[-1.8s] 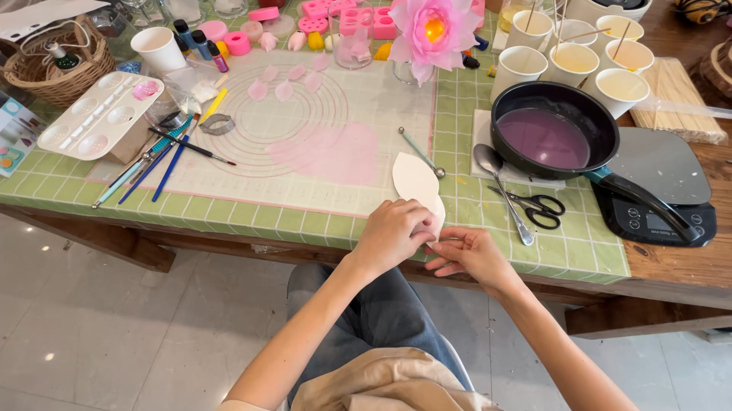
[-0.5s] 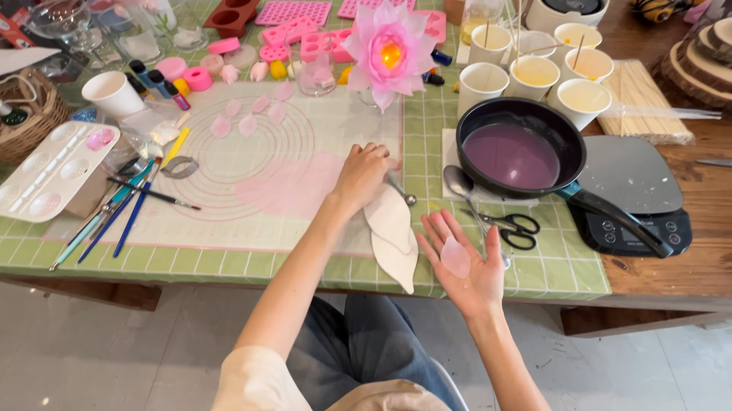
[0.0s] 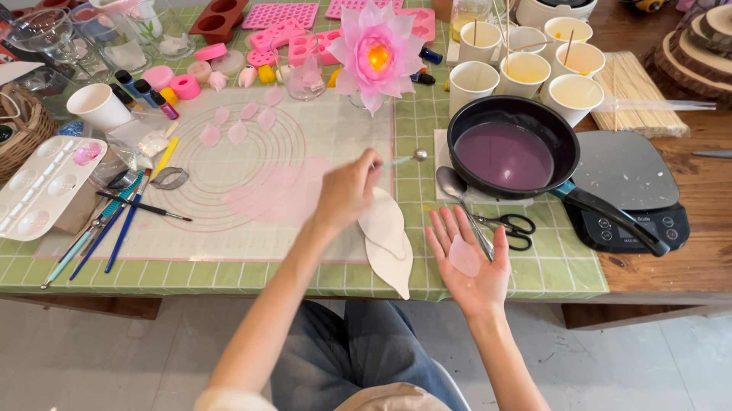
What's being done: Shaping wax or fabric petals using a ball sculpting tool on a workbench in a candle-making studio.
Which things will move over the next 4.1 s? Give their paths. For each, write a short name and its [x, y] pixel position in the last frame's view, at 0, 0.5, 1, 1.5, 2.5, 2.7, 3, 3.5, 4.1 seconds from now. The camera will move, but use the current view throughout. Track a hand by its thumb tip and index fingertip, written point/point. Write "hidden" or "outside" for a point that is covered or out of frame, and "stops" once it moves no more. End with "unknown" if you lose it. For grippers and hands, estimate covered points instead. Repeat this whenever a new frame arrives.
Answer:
teal ball sculpting tool: [396, 162] [431, 284] [417, 293] [399, 295] [387, 281] [386, 279] [390, 297] [397, 281] [394, 292]
pink wax petal: [464, 257] [453, 270] [455, 282] [441, 281] [436, 278] [437, 277] [438, 273] [440, 274] [437, 266]
left hand: [379, 172]/[376, 166] [425, 287]/[415, 287] [412, 303]/[402, 301] [397, 294]/[383, 298] [386, 282]/[371, 291] [380, 280]/[374, 294] [394, 299]/[389, 296] [392, 285]/[386, 312] [390, 293]/[390, 288]
right hand: [504, 225]/[455, 205] [504, 242]/[448, 216] [498, 248]/[444, 227] [475, 244]/[426, 228] [461, 242]/[418, 234] [465, 244]/[423, 230] [464, 241]/[428, 223] [469, 241]/[430, 222] [462, 236]/[434, 222]

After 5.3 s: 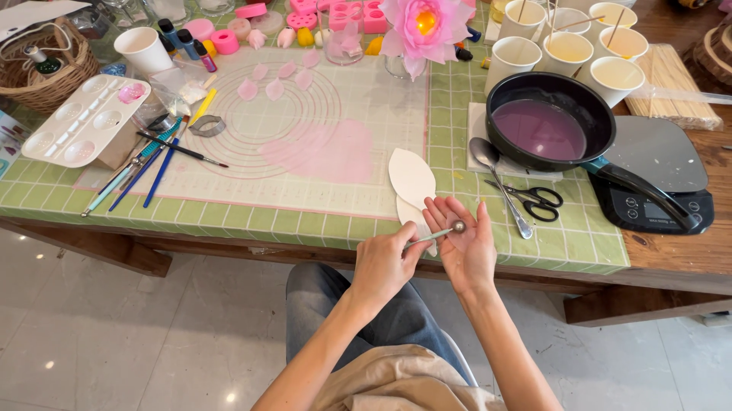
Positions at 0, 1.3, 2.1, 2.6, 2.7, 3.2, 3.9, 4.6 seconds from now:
teal ball sculpting tool: [430, 237] [343, 202] [338, 195] stops
pink wax petal: [462, 235] [441, 229] [414, 248] [410, 241] [407, 237] [415, 235] [412, 238] [413, 226]
left hand: [428, 244]/[413, 244] [345, 208]/[336, 204] [402, 233]/[397, 230] [404, 227]/[404, 223] [399, 220]/[399, 216] [399, 229]/[405, 217] [394, 225]/[397, 220] [399, 217]/[401, 208]
right hand: [486, 205]/[448, 199] [452, 212]/[434, 189] [418, 223]/[399, 200] [416, 225]/[401, 199] [412, 229]/[399, 219] [420, 228]/[404, 234] [417, 231]/[400, 235] [419, 222]/[415, 209]

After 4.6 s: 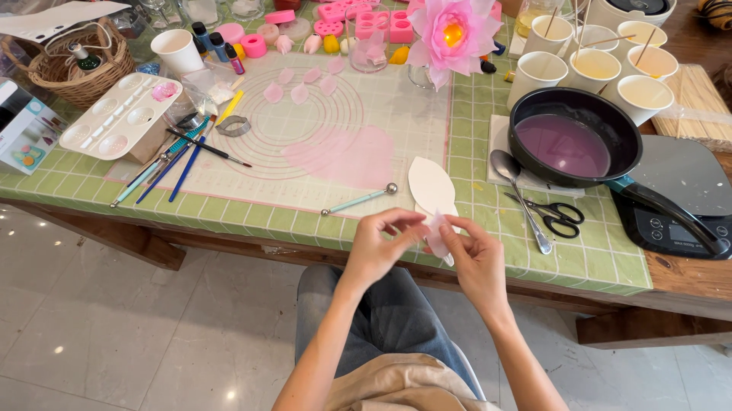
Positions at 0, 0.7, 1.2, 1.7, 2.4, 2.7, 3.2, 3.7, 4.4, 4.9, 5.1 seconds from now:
pink wax petal: [437, 235] [433, 232] [417, 216] [274, 107] [321, 59] [350, 82] stops
pink wax petal: hidden hidden hidden hidden hidden hidden hidden [325, 125] [332, 137] [415, 187] [423, 196]
white leaf-shaped veiner top half: [432, 187] [432, 187] [432, 187] [432, 187] [432, 187] [432, 187] [432, 187] [432, 187] [422, 184] [428, 171] [432, 164]
left hand: [424, 226]/[427, 217] [423, 228]/[421, 217] [405, 212]/[405, 208] [270, 105]/[267, 105] [328, 75]/[322, 67] [324, 113]/[334, 111] [318, 127]/[329, 121] [320, 127]/[327, 124] [323, 128]/[326, 120] [411, 179]/[413, 176] [442, 231]/[448, 218]
right hand: [444, 232]/[439, 218] [446, 234]/[438, 227] [427, 219]/[424, 209] [471, 178]/[466, 173] [456, 189]/[452, 187] [451, 187]/[450, 184] [444, 183]/[441, 181] [441, 180]/[439, 179] [430, 210]/[432, 190] [459, 184]/[456, 178] [459, 158]/[456, 160]

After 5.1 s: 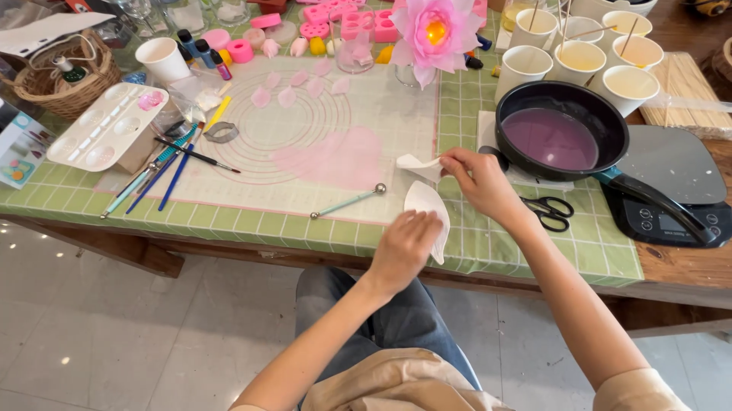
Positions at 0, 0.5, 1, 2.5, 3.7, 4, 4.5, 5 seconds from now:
pink wax petal: [409, 200] [429, 222] hidden [429, 229] [421, 240] [421, 240] hidden hidden
white leaf-shaped veiner top half: [420, 167] [415, 176] [421, 174] [416, 184] [424, 202] [424, 213] stops
left hand: [430, 234]/[435, 220] [434, 254]/[438, 238] [428, 230]/[436, 220] [433, 265]/[433, 246] [401, 233]/[404, 209] [407, 236]/[411, 221] [393, 244]/[410, 224] [394, 246]/[411, 227]
right hand: [444, 161]/[442, 162] [441, 186]/[441, 182] [446, 170]/[443, 170] [442, 204]/[438, 197] [450, 233]/[447, 222] [441, 249]/[440, 236] [440, 266]/[437, 249] [439, 266]/[438, 248]

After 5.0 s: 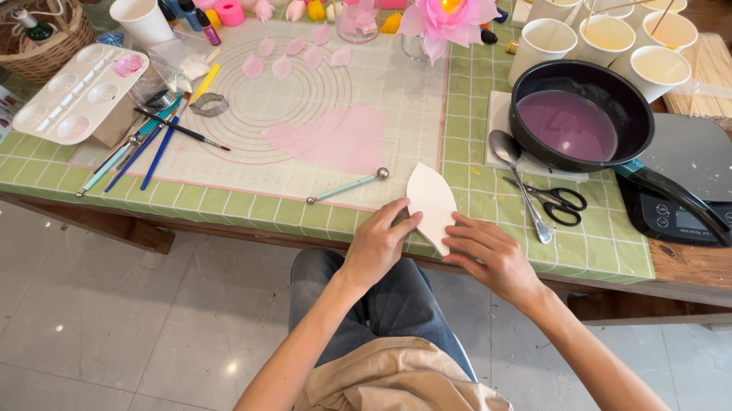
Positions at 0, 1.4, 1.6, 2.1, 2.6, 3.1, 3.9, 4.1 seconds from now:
white leaf-shaped veiner top half: [431, 205] [441, 191] [445, 193] [439, 186] stops
white leaf-shaped veiner bottom half: [428, 234] [451, 224] [453, 225] [448, 219] stops
left hand: [399, 235]/[418, 216] [454, 226]/[454, 219] [457, 243]/[452, 207] [435, 215]/[442, 210] [433, 220]/[431, 206] [427, 210]/[431, 205] [444, 214]/[450, 204] [449, 222]/[441, 204]
right hand: [447, 258]/[447, 240] [463, 236]/[462, 220] [467, 230]/[468, 215] [458, 236]/[454, 200] [468, 214]/[456, 203] [457, 217]/[455, 204] [466, 212]/[460, 201] [469, 215]/[460, 200]

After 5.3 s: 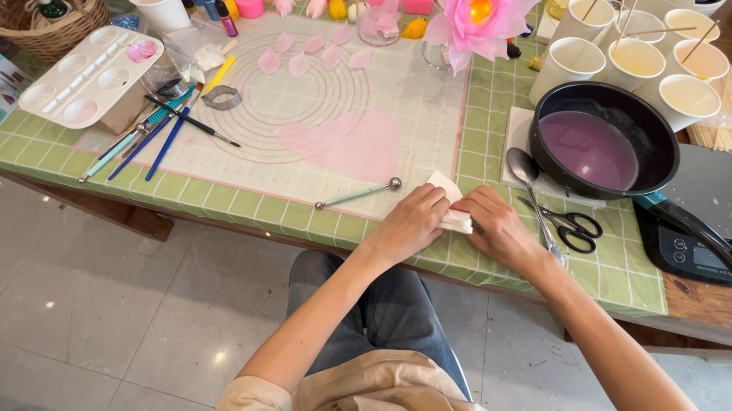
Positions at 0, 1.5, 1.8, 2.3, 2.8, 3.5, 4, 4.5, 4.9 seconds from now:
left hand: [440, 227]/[444, 211] [439, 230]/[441, 209] [438, 225]/[443, 211] [432, 217]/[434, 213] [462, 246]/[454, 229] [457, 239]/[446, 228] [453, 233]/[444, 218] [447, 239]/[444, 217] [452, 231]/[436, 219]
right hand: [465, 228]/[456, 207] [470, 225]/[450, 205] [466, 226]/[450, 207] [457, 234]/[458, 206] [473, 234]/[463, 218] [464, 229]/[461, 213] [458, 217]/[461, 207] [456, 214]/[460, 208] [455, 230]/[457, 213]

